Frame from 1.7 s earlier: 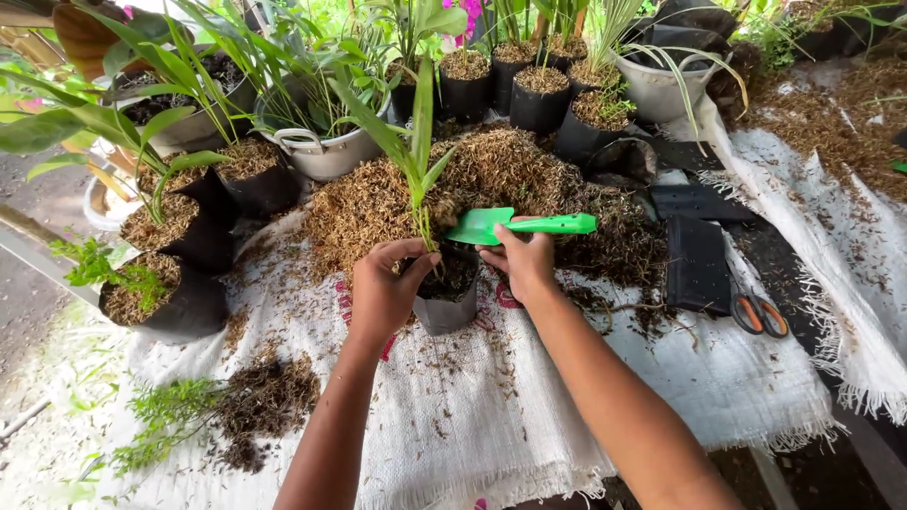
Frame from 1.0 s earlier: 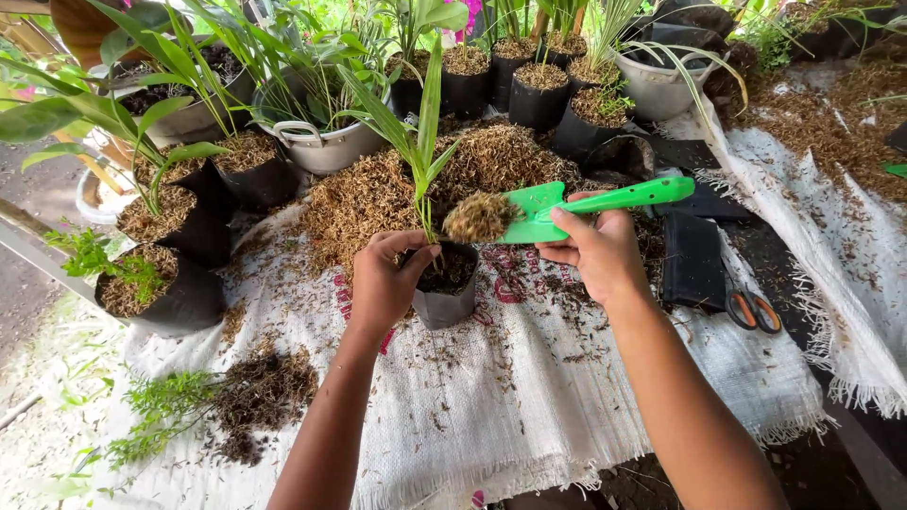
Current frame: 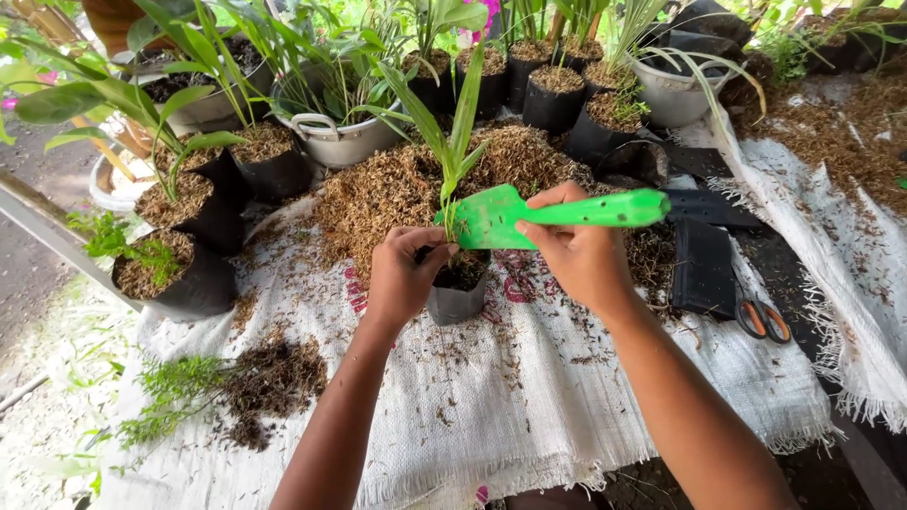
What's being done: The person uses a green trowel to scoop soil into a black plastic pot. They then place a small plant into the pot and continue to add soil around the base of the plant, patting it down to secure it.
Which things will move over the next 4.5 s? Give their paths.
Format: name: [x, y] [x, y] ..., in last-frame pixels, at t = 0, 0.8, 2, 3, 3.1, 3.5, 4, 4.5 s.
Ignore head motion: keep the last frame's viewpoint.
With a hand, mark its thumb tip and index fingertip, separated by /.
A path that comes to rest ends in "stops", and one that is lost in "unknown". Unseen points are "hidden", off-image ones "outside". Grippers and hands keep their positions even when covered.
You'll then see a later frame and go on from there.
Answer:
green plastic trowel: [541, 217] [544, 200] [484, 166] [478, 187] [484, 186] [484, 201] [500, 194] [506, 198]
right hand: [527, 225]/[533, 210] [527, 217]/[533, 203] [486, 182]/[484, 160] [486, 204]/[483, 196] [492, 204]/[490, 196] [490, 216]/[488, 210] [498, 201]/[503, 190] [499, 210]/[506, 209]

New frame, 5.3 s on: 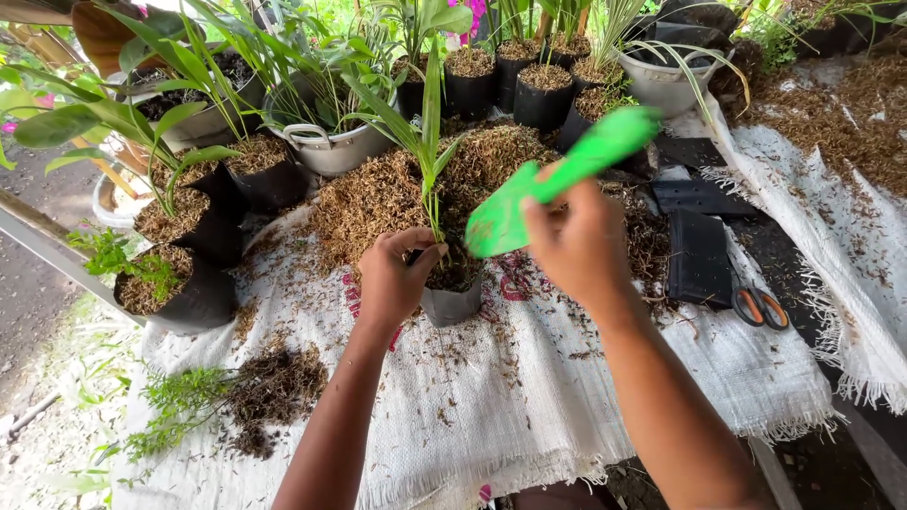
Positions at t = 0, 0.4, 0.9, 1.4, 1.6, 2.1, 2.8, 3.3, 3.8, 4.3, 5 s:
green plastic trowel: [546, 186] [575, 219] [534, 223] [564, 201] [541, 211] [526, 221] [509, 237] [510, 185] [455, 195] [500, 186] [485, 211]
left hand: [442, 250]/[437, 244] [444, 251]/[441, 247] [444, 250]/[441, 247] [449, 256]/[448, 249] [446, 258]/[447, 250] [445, 257]/[445, 249] [445, 255]/[447, 246] [445, 258]/[444, 251] [440, 262]/[437, 255] [438, 249]/[433, 245] [480, 277]/[438, 289]
right hand: [533, 202]/[544, 187] [566, 222]/[579, 213] [520, 225]/[531, 221] [546, 202]/[560, 193] [523, 221]/[535, 205] [512, 224]/[514, 213] [498, 237]/[494, 229] [500, 192]/[502, 169] [451, 210]/[444, 196] [499, 199]/[494, 172] [486, 222]/[485, 222]

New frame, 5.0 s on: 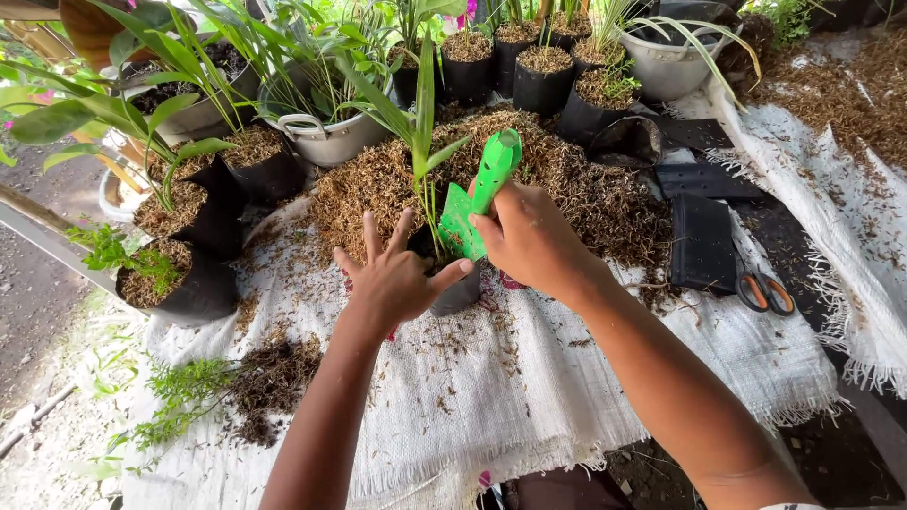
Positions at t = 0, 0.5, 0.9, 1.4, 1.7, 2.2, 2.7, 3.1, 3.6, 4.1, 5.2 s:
green plastic trowel: [479, 198] [482, 173] [475, 175] [477, 166] [461, 171] [468, 161] [463, 162] [451, 180] [478, 175] [466, 182] [476, 187]
left hand: [475, 264]/[434, 278] [470, 304]/[438, 243] [467, 315]/[433, 267] [456, 342]/[435, 279] [462, 337]/[431, 290] [454, 314]/[425, 268] [446, 297]/[423, 258] [454, 318]/[427, 273] [453, 309]/[421, 264] [455, 316]/[427, 274] [448, 239]/[440, 240]
right hand: [480, 209]/[479, 209] [484, 190]/[485, 187] [481, 195]/[479, 180] [478, 199]/[480, 158] [471, 209]/[473, 163] [479, 186]/[471, 154] [476, 182]/[465, 159] [461, 193]/[454, 187] [487, 193]/[479, 185] [470, 196]/[473, 197] [481, 202]/[485, 206]

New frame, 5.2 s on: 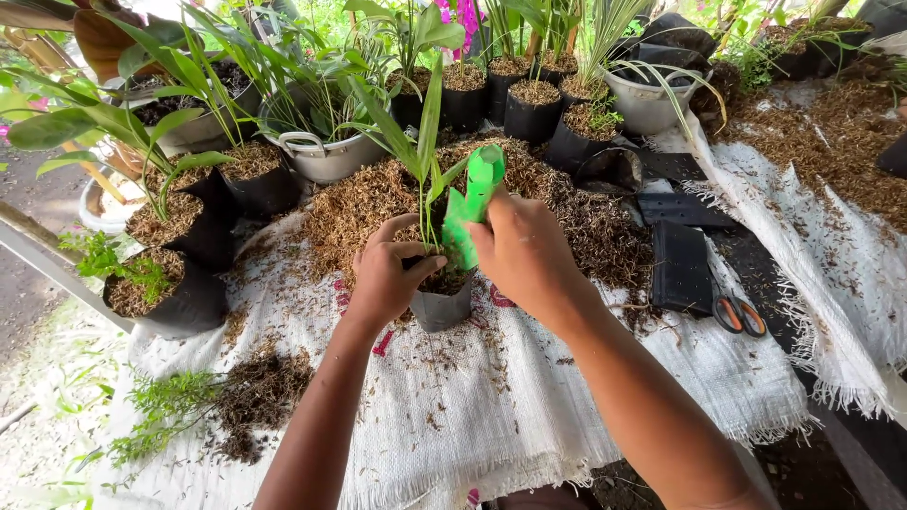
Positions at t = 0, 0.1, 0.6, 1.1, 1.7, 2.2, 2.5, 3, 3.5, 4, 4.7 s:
green plastic trowel: [472, 207] [465, 209] [473, 209] [473, 200] [463, 204] [448, 214] [448, 215] [468, 206] [498, 208] [562, 267] [537, 226]
small seedling with long green leaves: [424, 177] [424, 177] [432, 183] [419, 167] [402, 172] [413, 170] [434, 159] [416, 180] [425, 186] [418, 183] [400, 178]
left hand: [442, 257]/[434, 258] [442, 256]/[434, 258] [465, 303]/[431, 281] [437, 282]/[434, 271] [429, 287]/[422, 284] [436, 264]/[434, 252] [442, 262]/[436, 263] [428, 266]/[427, 270] [434, 265]/[430, 272] [433, 262]/[428, 268] [423, 266]/[421, 272]
right hand: [476, 221]/[480, 225] [470, 226]/[473, 228] [476, 221]/[476, 224] [475, 215]/[477, 215] [462, 219]/[467, 222] [451, 227]/[453, 220] [449, 229]/[453, 226] [473, 220]/[473, 213] [491, 218]/[495, 206] [551, 271]/[563, 265] [526, 227]/[544, 231]

